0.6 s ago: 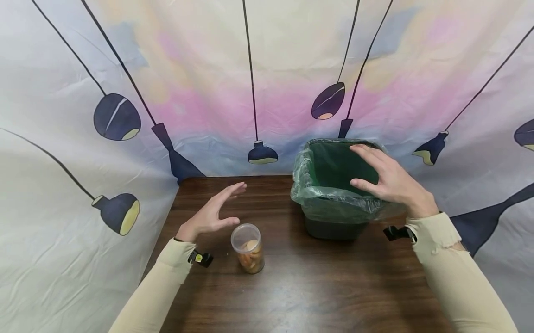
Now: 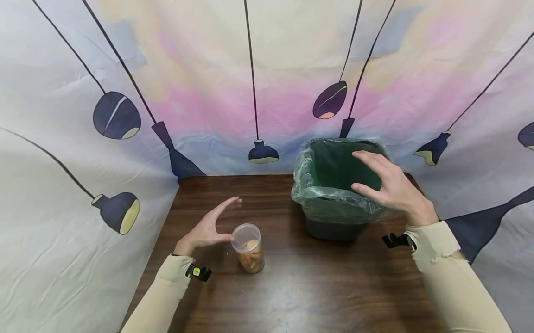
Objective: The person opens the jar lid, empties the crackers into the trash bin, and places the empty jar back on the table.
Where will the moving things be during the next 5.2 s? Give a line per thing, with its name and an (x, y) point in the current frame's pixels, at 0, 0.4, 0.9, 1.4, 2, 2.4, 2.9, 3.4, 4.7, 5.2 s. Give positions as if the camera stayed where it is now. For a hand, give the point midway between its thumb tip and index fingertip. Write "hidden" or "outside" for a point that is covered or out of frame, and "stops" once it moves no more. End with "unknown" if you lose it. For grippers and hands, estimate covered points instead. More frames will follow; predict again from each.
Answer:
left hand: (229, 219) (230, 226) (232, 238) (240, 247) stops
right hand: (348, 172) (345, 174) (337, 176) (332, 182) (326, 188) (322, 195) (312, 206) (307, 210) (295, 220) (290, 222)

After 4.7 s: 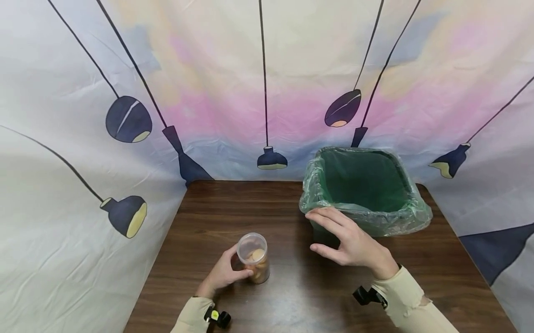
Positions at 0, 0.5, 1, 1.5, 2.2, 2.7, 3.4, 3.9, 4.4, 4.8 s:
right hand: (303, 233) (298, 234) (295, 234) (292, 235) (289, 236) (283, 235) (279, 238) (276, 240) (272, 242) (269, 242)

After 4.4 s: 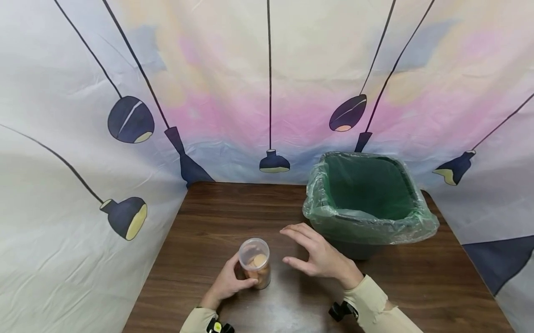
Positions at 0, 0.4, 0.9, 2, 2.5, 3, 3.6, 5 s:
right hand: (275, 248) (272, 248) (268, 247) (261, 248) (260, 248) (261, 249) (261, 248) (257, 252)

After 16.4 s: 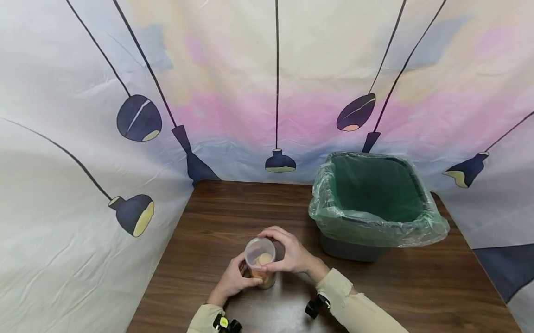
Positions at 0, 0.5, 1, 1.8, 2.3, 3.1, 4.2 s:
right hand: (253, 253) (258, 249) (263, 250) (258, 252) (254, 254) stops

